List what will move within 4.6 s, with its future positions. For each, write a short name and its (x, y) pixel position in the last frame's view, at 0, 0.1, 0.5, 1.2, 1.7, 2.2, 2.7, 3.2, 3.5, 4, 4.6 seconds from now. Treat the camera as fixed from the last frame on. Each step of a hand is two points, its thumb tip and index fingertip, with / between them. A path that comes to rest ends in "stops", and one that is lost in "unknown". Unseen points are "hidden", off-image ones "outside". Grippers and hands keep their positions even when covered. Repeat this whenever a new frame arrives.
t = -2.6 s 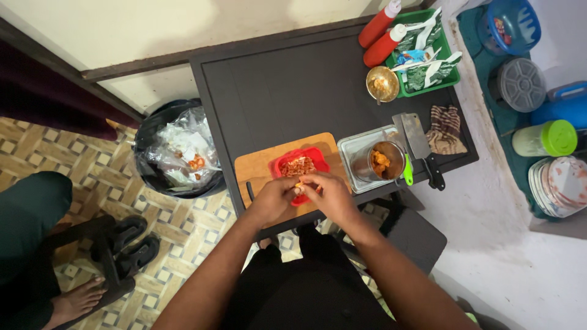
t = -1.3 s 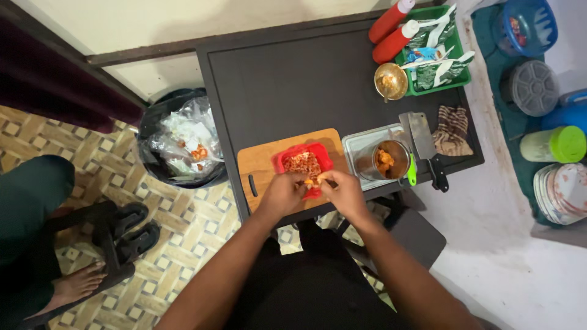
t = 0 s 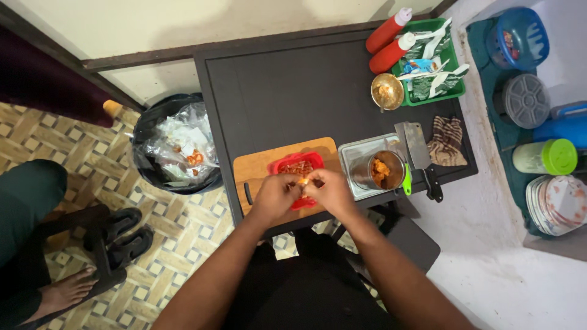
piece of orange-coated cooked chicken: (304, 182) (304, 181) (298, 175) (303, 184) (297, 170) (302, 180) (306, 185) (298, 183) (302, 179) (302, 175) (303, 166)
left hand: (299, 189)/(301, 186) (299, 183)/(306, 180) (297, 177)/(302, 179) (295, 189)/(302, 178) (295, 174)/(299, 164) (300, 183)/(306, 176) (300, 195)/(303, 185) (299, 184)/(302, 175) (299, 184)/(303, 169) (298, 179)/(302, 173) (300, 169)/(306, 168)
right hand: (306, 189)/(308, 182) (310, 186)/(307, 181) (319, 176)/(314, 173) (306, 188)/(308, 183) (311, 179)/(311, 171) (308, 186)/(308, 177) (318, 181)/(315, 176) (303, 185)/(304, 179) (305, 185)/(306, 178) (305, 180)/(307, 174) (311, 169)/(311, 164)

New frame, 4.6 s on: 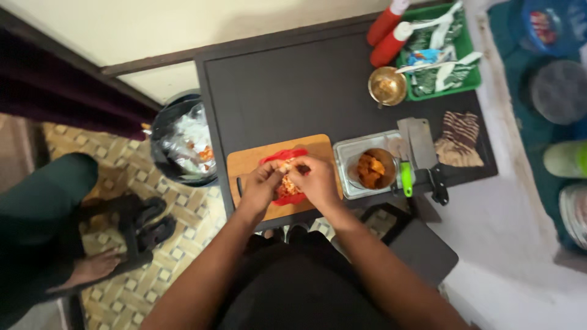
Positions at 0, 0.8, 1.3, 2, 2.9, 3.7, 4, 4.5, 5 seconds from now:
left hand: (282, 170)/(288, 169) (288, 176)/(293, 172) (285, 170)/(287, 176) (290, 166)/(292, 158) (286, 166)/(285, 156) (286, 174)/(284, 167) (283, 176)/(284, 165) (278, 165)/(279, 158) (284, 177)/(284, 165)
right hand: (289, 171)/(291, 165) (289, 173)/(285, 165) (289, 170)/(289, 164) (294, 161)/(292, 156) (293, 163)/(291, 159) (299, 162)/(299, 157) (293, 171)/(289, 164) (298, 168)/(295, 165) (297, 167)/(290, 162)

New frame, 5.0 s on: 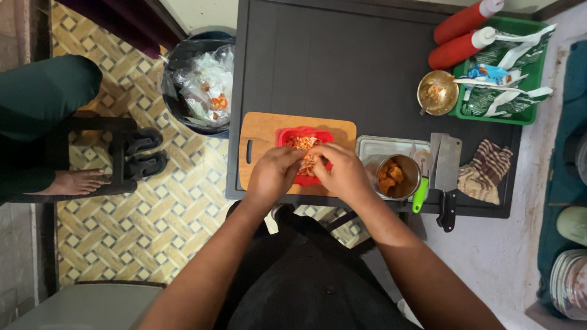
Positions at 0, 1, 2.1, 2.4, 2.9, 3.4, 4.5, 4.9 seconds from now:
piece of orange-coated cooked chicken: (306, 155) (305, 154) (293, 150) (300, 161) (311, 167) (311, 160) (309, 166) (310, 165)
left hand: (301, 163)/(305, 151) (302, 158)/(303, 147) (293, 149)/(297, 147) (301, 160)/(305, 153) (307, 168)/(311, 158) (309, 159)/(314, 156) (308, 166)/(310, 155) (311, 167)/(314, 159)
right hand: (318, 158)/(312, 150) (323, 155)/(321, 151) (317, 162)/(321, 156) (322, 163)/(324, 159) (317, 166)/(317, 160) stops

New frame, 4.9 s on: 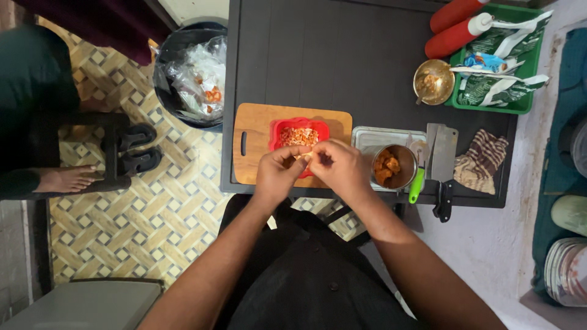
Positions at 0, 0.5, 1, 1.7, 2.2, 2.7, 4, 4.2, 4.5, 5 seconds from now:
piece of orange-coated cooked chicken: (306, 157) (303, 155) (307, 157) (307, 157) (308, 162) (303, 159) (285, 158) (284, 164) (293, 167) (292, 158)
left hand: (308, 158)/(310, 150) (301, 155)/(304, 146) (305, 157)/(308, 151) (304, 159)/(308, 152) (307, 165)/(309, 160) (305, 159)/(308, 150) (283, 160)/(290, 153) (283, 165)/(289, 159) (287, 170)/(294, 165) (287, 161)/(294, 153)
right hand: (314, 154)/(314, 151) (311, 158)/(309, 151) (313, 156)/(318, 153) (325, 149)/(324, 147) (313, 161)/(313, 156) (312, 160)/(311, 151) (289, 162)/(292, 151) (287, 169)/(290, 160) (294, 175)/(300, 165) (309, 163)/(309, 154)

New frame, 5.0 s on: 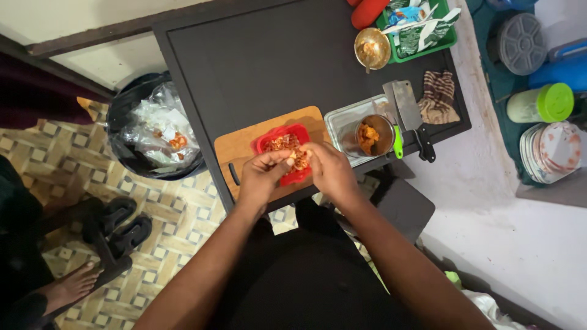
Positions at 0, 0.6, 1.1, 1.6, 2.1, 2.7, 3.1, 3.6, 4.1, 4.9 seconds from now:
right hand: (310, 153)/(306, 146) (299, 164)/(297, 157) (305, 147)/(304, 143) (295, 161)/(293, 152) (302, 159)/(299, 157) (294, 162)/(293, 155) (298, 165)/(303, 158) (305, 157)/(302, 153) (303, 159)/(296, 150) (297, 162)/(299, 155)

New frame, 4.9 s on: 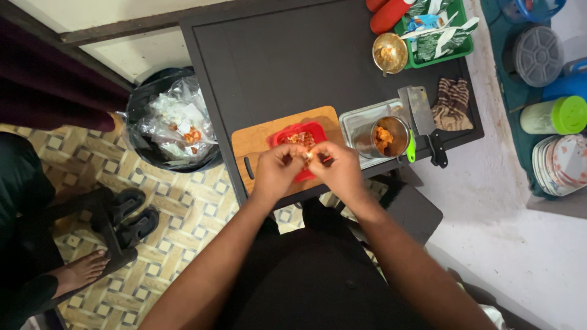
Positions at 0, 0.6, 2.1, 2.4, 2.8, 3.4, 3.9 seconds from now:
piece of orange-coated cooked chicken: (307, 156) (302, 155) (305, 154) (304, 156) (304, 158) (283, 147) (299, 158)
left hand: (304, 155)/(308, 152) (298, 158)/(302, 147) (299, 158)/(301, 152) (299, 159)/(302, 149) (302, 161)/(305, 158) (281, 148)/(285, 150) (297, 159)/(298, 152)
right hand: (310, 161)/(312, 154) (320, 152)/(312, 145) (322, 153)/(316, 149) (308, 159)/(308, 149) (308, 161)/(310, 156) (317, 163)/(316, 159) (306, 164)/(306, 154)

